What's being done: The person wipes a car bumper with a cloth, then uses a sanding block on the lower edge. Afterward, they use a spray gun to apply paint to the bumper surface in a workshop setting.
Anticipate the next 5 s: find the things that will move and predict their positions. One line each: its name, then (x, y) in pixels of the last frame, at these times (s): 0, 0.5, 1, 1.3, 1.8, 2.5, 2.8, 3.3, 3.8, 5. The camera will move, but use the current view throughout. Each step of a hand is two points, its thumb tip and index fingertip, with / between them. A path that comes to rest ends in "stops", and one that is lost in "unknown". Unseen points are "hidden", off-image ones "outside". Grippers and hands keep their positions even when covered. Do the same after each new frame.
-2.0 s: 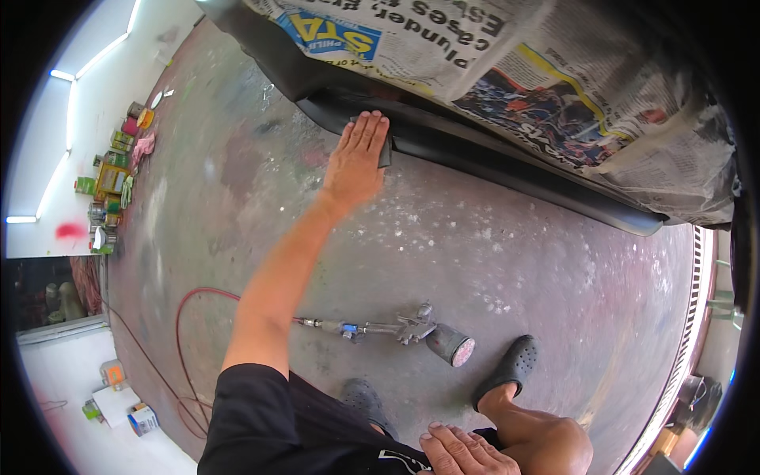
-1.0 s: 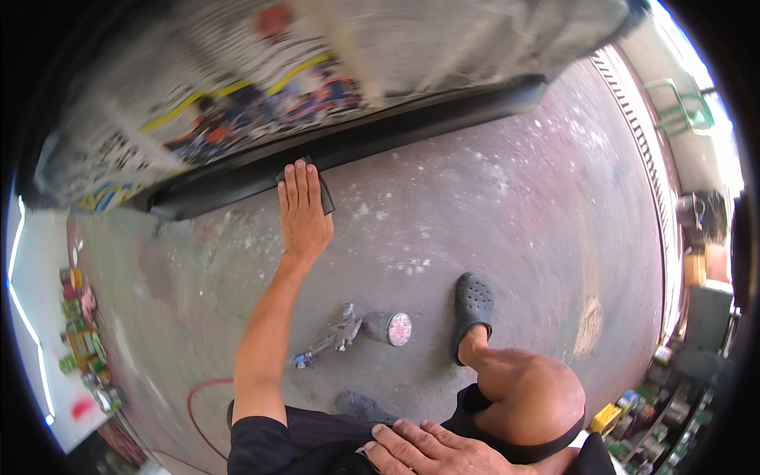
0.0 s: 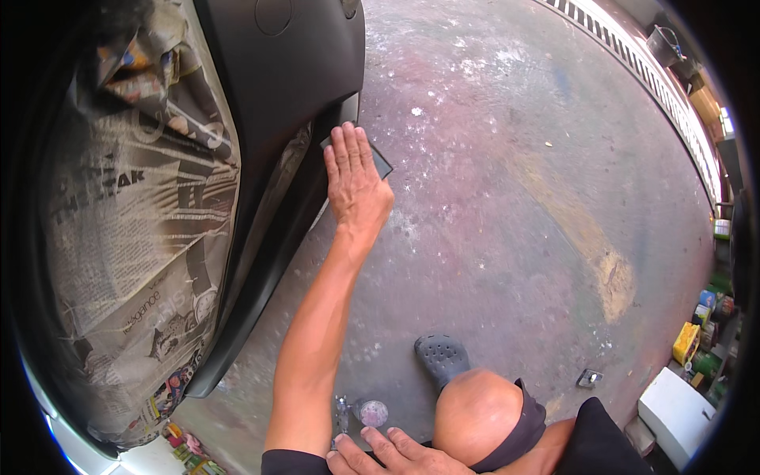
dark gray folded sandpaper: (362, 163) (335, 200) (275, 312) (233, 366) (202, 390) (271, 418) outside outside hidden hidden
left hand: (375, 174)/(355, 128) (357, 214)/(322, 171) (286, 318)/(253, 293) (248, 368)/(216, 355) (214, 390)/(186, 386) (276, 420)/(261, 418) outside outside outside outside
right hand: outside/(340, 459) outside/(343, 460) outside outside outside (344, 460)/(347, 439) (390, 467)/(394, 447) outside/(508, 468) outside outside

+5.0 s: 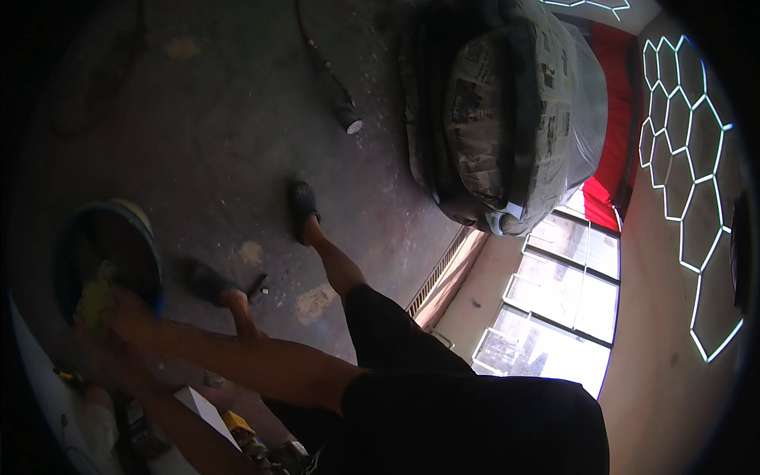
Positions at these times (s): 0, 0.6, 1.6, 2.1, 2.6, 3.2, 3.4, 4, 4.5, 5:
yellow-green cloth: (95, 306) (97, 320) hidden hidden hidden (112, 286) (122, 302) (126, 320) (385, 197) (444, 181)
left hand: (88, 324)/(80, 313) (80, 322)/(77, 300) (76, 286)/(84, 287) (74, 305)/(87, 301) (54, 335)/(65, 318) (81, 270)/(104, 277) (83, 275)/(103, 276) (94, 313)/(96, 307) (360, 262)/(340, 257) (445, 165)/(439, 158)
right hand: (106, 315)/(102, 291) (93, 289)/(92, 294) (100, 349)/(99, 335) (116, 377)/(110, 357) (111, 400)/(110, 392) (124, 329)/(126, 305) (120, 326)/(122, 303) (129, 283)/(126, 280) (417, 128)/(402, 131) (446, 169)/(425, 164)

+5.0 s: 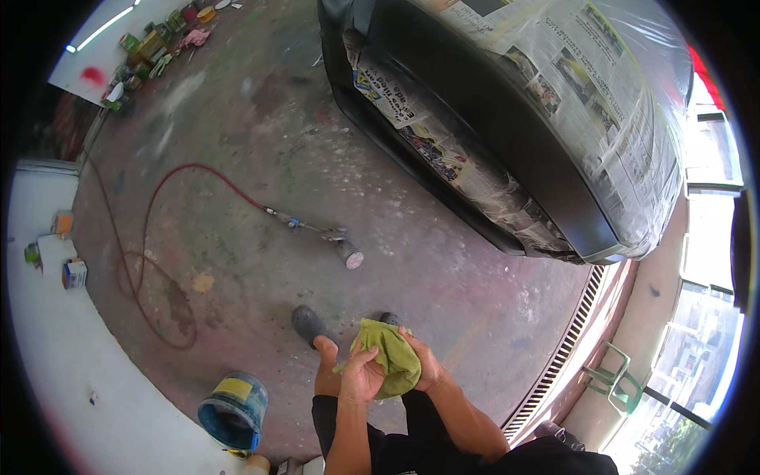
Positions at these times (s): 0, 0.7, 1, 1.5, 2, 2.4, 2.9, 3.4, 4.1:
yellow-green cloth: (387, 356) (320, 186) (331, 121) (344, 109) (392, 162) (428, 196) (470, 230) (496, 250) (486, 239)
left hand: (369, 348)/(375, 329) (308, 176)/(319, 176) (332, 118)/(328, 109) (357, 125)/(354, 99) (402, 176)/(405, 151) (441, 211)/(440, 187) (480, 244)/(479, 219) (500, 265)/(507, 243) (487, 255)/(500, 237)
right hand: (401, 326)/(372, 333) (384, 262)/(383, 271) (388, 324)/(386, 332) (383, 327)/(378, 333) (426, 322)/(417, 324) (444, 332)/(439, 330) (475, 340)/(468, 336) (477, 345)/(470, 341) (471, 339)/(464, 334)

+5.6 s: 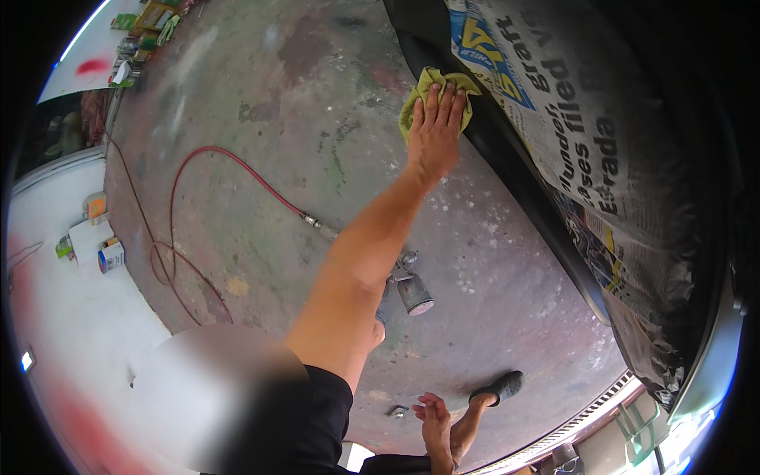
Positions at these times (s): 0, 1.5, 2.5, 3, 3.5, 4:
dark gray folded sandpaper: hidden hidden hidden (261, 419) (476, 473) (541, 467)
yellow-green cloth: (437, 102) (455, 468) outside outside outside outside
left hand: (447, 127)/(459, 91) (418, 469)/(419, 448) (299, 408)/(298, 405) (261, 425)/(253, 417) outside/(471, 474) (544, 469)/(543, 459)
right hand: (429, 401)/(424, 395) (450, 453)/(442, 453) outside outside/(363, 473) outside/(472, 471) (542, 473)/(536, 474)

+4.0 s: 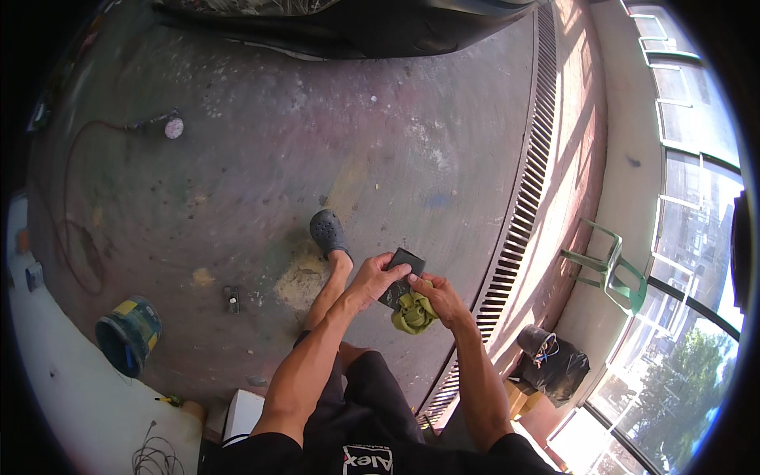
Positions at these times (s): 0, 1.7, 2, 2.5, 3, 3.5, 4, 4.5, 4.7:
dark gray folded sandpaper: (404, 271) (356, 117) (355, 83) (354, 65) (359, 62) (354, 59) stops
yellow-green cloth: (413, 312) (421, 132) (426, 125) (431, 127) stops
left hand: (408, 268)/(407, 264) (362, 115)/(360, 119) (359, 80)/(358, 82) (358, 61)/(355, 64) stops
right hand: (411, 276)/(407, 288) (416, 134)/(419, 132) (419, 125)/(425, 125) (425, 127)/(430, 126) stops

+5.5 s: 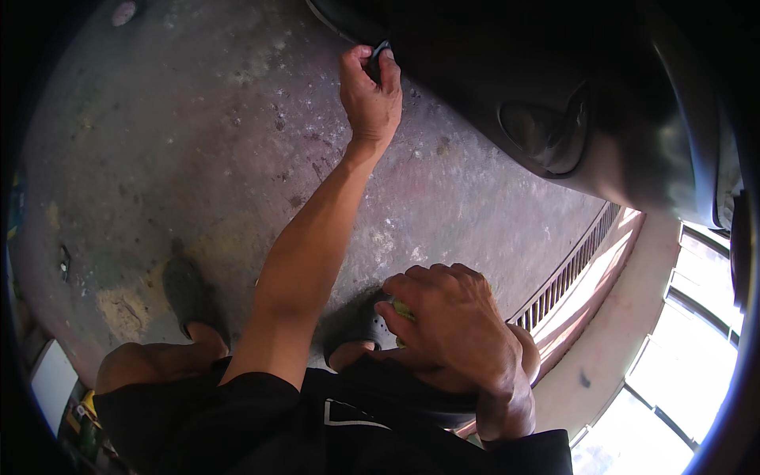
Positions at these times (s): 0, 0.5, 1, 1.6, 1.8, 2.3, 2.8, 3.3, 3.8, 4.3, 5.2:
dark gray folded sandpaper: (378, 57) (377, 51) (377, 64) (322, 152) (309, 144) (294, 160) (296, 153) (304, 154) (296, 136) (353, 103) (384, 73)
yellow-green cloth: (403, 309) (404, 309) (410, 304) (357, 129) (346, 12) (359, 60) (365, 125) (368, 80) (349, 61) (386, 246) (390, 258)
left hand: (391, 59)/(372, 57) (392, 54)/(375, 50) (390, 59)/(376, 54) (306, 127)/(304, 134) (291, 120)/(289, 127) (282, 133)/(278, 139) (283, 126)/(286, 133) (316, 136)/(309, 133) (303, 126)/(303, 122) (364, 100)/(352, 104) (397, 70)/(385, 66)
right hand: (391, 305)/(404, 300) (393, 306)/(407, 301) (400, 302)/(415, 296) (367, 133)/(357, 98) (336, 34)/(317, 10) (359, 80)/(330, 46) (377, 147)/(376, 117) (368, 89)/(389, 56) (364, 92)/(355, 52) (409, 258)/(398, 223) (407, 285)/(391, 260)

